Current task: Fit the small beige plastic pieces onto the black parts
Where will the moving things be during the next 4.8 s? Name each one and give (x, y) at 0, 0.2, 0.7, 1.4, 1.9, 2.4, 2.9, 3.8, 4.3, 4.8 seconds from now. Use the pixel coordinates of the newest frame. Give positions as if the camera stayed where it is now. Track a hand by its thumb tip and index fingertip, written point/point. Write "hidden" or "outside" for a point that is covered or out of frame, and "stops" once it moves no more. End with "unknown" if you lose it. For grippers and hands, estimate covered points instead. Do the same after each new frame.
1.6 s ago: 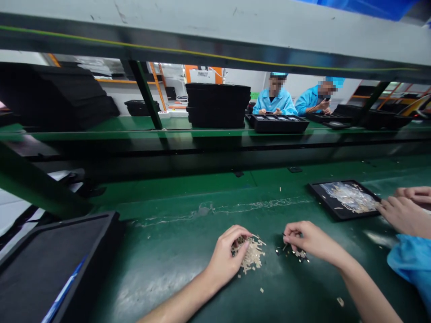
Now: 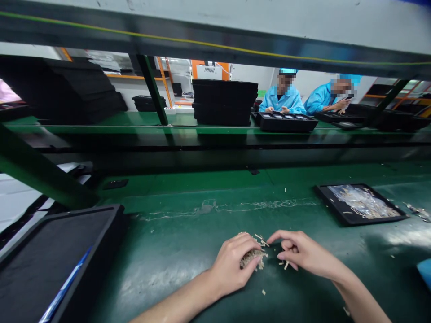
small beige and amber strip: hidden hidden hidden (252, 245) (258, 249) stops
left hand: (260, 258)/(265, 255) (268, 269)/(265, 265) (264, 266)/(262, 273) (252, 242)/(253, 249) (259, 250)/(253, 257) (261, 251)/(258, 259) (259, 251)/(257, 256) (257, 251)/(261, 260) (255, 254)/(258, 266) (258, 253)/(258, 266)
right hand: (279, 255)/(268, 247) (270, 270)/(253, 241) (261, 273)/(244, 240) (292, 239)/(286, 239) (260, 253)/(258, 257) (268, 251)/(257, 250) (262, 250)/(263, 257) (265, 248)/(261, 250) (265, 252)/(259, 254) (265, 251)/(260, 254)

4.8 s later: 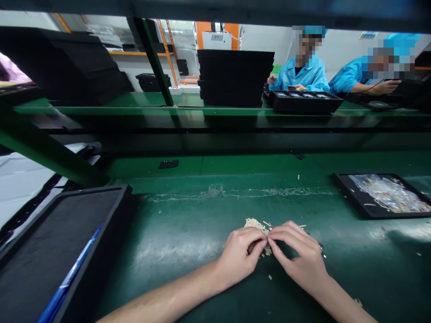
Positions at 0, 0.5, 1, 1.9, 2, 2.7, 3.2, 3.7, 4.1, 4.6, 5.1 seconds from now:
flat black plastic housing: (168, 164) (168, 164) (168, 164) (168, 164) (168, 164) (168, 164) (168, 164) (206, 162) (217, 164) (297, 250) (285, 243)
small beige and amber strip: (267, 237) (271, 235) (266, 234) (267, 239) (268, 239) (264, 246) (272, 245) (272, 240) (273, 234) (273, 228) (272, 234)
left hand: (266, 241)/(266, 253) (265, 240)/(268, 250) (264, 237)/(267, 247) (265, 241)/(269, 253) (266, 240)/(266, 252) (265, 242)/(259, 250) (250, 217)/(248, 221) (208, 162)/(205, 157) (218, 163)/(215, 162) (273, 246)/(256, 240) (272, 250)/(261, 249)
right hand: (274, 240)/(269, 243) (280, 233)/(278, 237) (276, 239)/(269, 240) (275, 243)/(268, 244) (277, 241)/(273, 245) (274, 249)/(268, 250) (277, 247)/(273, 250) (280, 242)/(275, 245) (281, 238)/(278, 243) (276, 229)/(278, 234) (277, 237)/(278, 242)

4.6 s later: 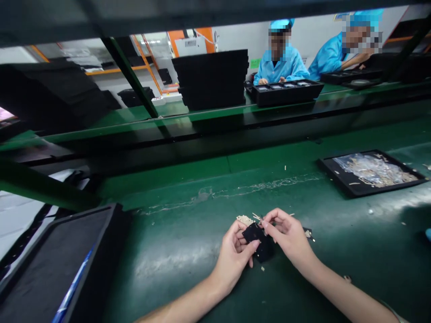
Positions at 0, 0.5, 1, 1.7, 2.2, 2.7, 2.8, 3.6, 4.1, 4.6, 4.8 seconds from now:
flat black plastic housing: (259, 240) (248, 237) (246, 234) (242, 236) (242, 235) (243, 234) (243, 234) (243, 235) (238, 235) (242, 238) (243, 240)
left hand: (260, 239)/(246, 235) (261, 243)/(251, 244) (260, 243)/(251, 244) (260, 244)/(249, 246) (258, 243)/(249, 244) (257, 241)/(249, 240) (259, 242)/(250, 243) (265, 255)/(257, 224) (262, 252)/(261, 223) (257, 251)/(261, 226) (263, 252)/(258, 221)
right hand: (263, 222)/(266, 226) (265, 230)/(266, 234) (260, 227)/(264, 233) (260, 228)/(264, 234) (261, 224)/(261, 228) (261, 225)/(262, 233) (260, 227)/(263, 233) (260, 245)/(267, 246) (260, 250)/(268, 251) (263, 247)/(271, 250) (268, 225)/(271, 243)

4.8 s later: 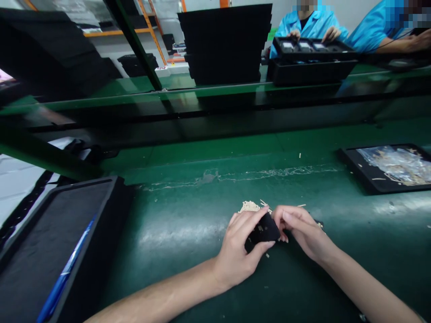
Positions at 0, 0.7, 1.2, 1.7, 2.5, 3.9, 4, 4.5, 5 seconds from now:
flat black plastic housing: (264, 231) (248, 231) (249, 230) (263, 234) (267, 230) (224, 143) stops
left hand: (270, 240)/(270, 209) (264, 234)/(263, 209) (269, 237)/(265, 206) (259, 222)/(266, 242) (263, 228)/(266, 207) (245, 208)/(251, 203) (254, 222)/(264, 217) (259, 224)/(268, 219) (267, 235)/(262, 240)
right hand: (281, 215)/(281, 232) (266, 228)/(277, 230) (282, 215)/(278, 208) (274, 218)/(274, 233) (275, 214)/(276, 226) (291, 219)/(288, 223) (291, 219)/(288, 223) (277, 221)/(280, 225) (265, 233)/(270, 236)

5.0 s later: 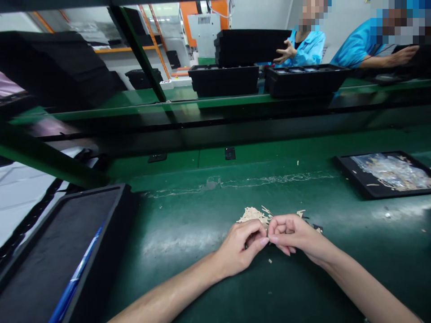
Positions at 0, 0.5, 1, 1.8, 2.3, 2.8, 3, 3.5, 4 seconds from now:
small beige and amber strip: (269, 239) (264, 229) (266, 226) (266, 228) (266, 222) (263, 230) (264, 230) (261, 233) (259, 238)
left hand: (269, 239)/(265, 244) (262, 227)/(260, 236) (263, 229)/(266, 238) (266, 233)/(269, 240) (260, 225)/(262, 232) (260, 233)/(265, 238) (262, 232)/(265, 240) (260, 228)/(255, 237) (260, 234)/(253, 239)
right hand: (267, 237)/(271, 241) (264, 230)/(269, 235) (267, 224)/(271, 230) (272, 229)/(268, 234) (278, 223)/(272, 224) (271, 231)/(267, 232) (273, 230)/(268, 233) (274, 229)/(267, 230) (269, 238)/(262, 238)

